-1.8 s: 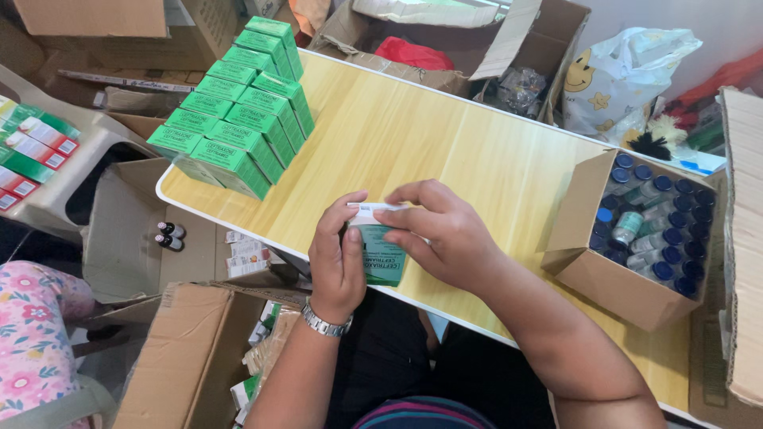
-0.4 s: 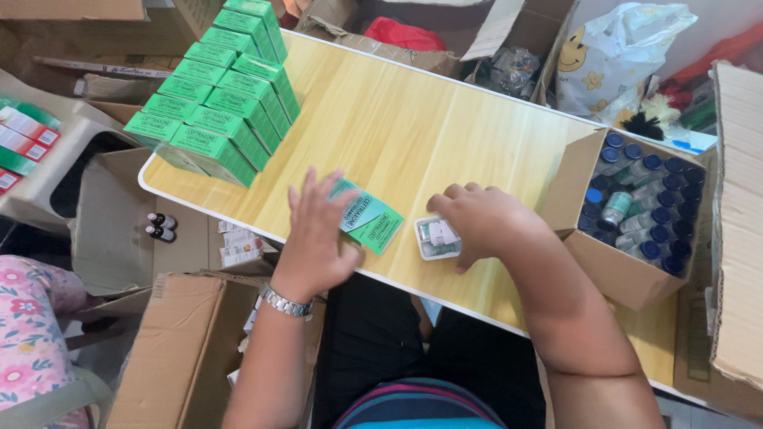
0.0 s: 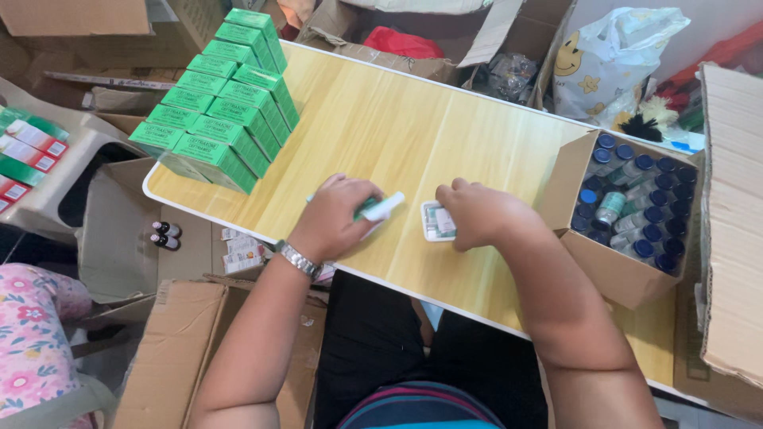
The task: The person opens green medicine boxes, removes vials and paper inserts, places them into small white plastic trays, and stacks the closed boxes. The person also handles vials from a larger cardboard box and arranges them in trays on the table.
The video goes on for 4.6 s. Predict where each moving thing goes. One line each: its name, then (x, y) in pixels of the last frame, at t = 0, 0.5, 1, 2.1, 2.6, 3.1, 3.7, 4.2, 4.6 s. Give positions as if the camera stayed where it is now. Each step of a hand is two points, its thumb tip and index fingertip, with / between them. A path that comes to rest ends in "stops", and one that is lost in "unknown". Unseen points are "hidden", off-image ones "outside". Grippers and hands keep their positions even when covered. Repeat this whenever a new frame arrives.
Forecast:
green medicine box: (361, 209) (383, 218) (380, 212) (392, 209) (403, 191) (391, 191) stops
white plastic tray with vials and insert: (440, 222) (450, 210) (425, 217) (431, 205) (420, 163) (389, 190) hidden hidden hidden
left hand: (384, 218)/(380, 201) (432, 165)/(421, 161) (374, 242)/(377, 190) (392, 239)/(380, 184) (415, 218)/(373, 176) (412, 217)/(363, 181) stops
right hand: (461, 245)/(447, 205) (468, 235)/(455, 194) (444, 239)/(433, 200) (423, 209)/(426, 179) (421, 171)/(427, 153) (419, 168)/(409, 160) (398, 192)/(402, 186) (400, 191)/(404, 187) (395, 195)/(402, 188)

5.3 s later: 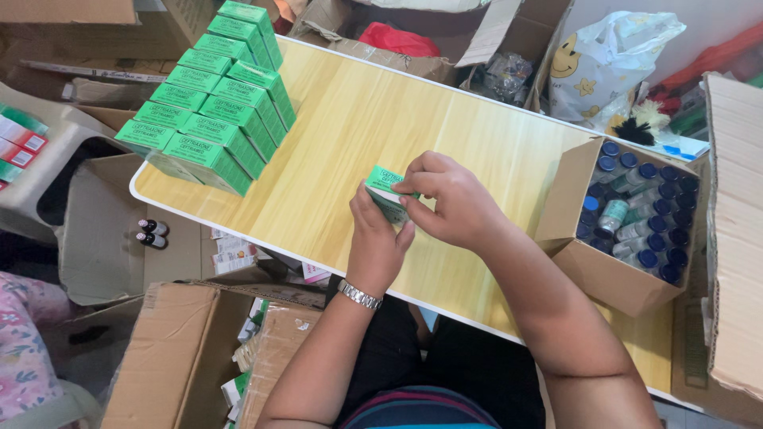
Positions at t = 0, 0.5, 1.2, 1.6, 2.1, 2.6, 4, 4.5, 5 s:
green medicine box: (389, 193) (389, 193) (374, 138) (301, 84) (289, 99) hidden hidden hidden hidden
left hand: (412, 224)/(360, 180) (412, 224)/(360, 179) (409, 226)/(344, 184) (396, 223)/(342, 188) (392, 227)/(340, 191) (401, 231)/(379, 201) outside outside outside/(660, 428)
right hand: (408, 203)/(399, 191) (406, 206)/(398, 193) (384, 146)/(383, 132) (310, 74)/(310, 70) (292, 79)/(295, 57) (493, 332)/(488, 306) outside/(760, 288) outside outside

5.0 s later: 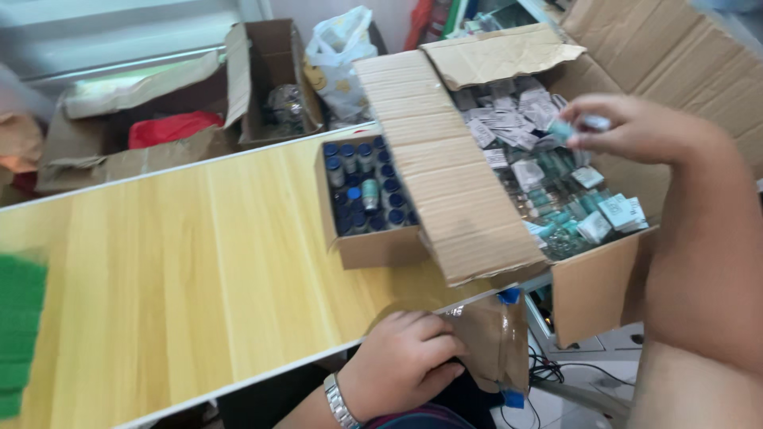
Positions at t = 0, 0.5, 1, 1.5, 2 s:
small glass vial with teal label: (561, 130) (266, 330) (218, 284) (224, 278) (225, 289)
folded white paper insert: (595, 123) (302, 328) (247, 264) (257, 272) (254, 278)
left hand: (454, 372)/(457, 356) (277, 339)/(256, 316) (224, 284)/(218, 274) (237, 276)/(219, 260) (248, 295)/(189, 276)
right hand: (563, 148)/(552, 128) (276, 342)/(272, 313) (258, 279)/(236, 247) (252, 289)/(242, 237) (334, 359)/(312, 316)

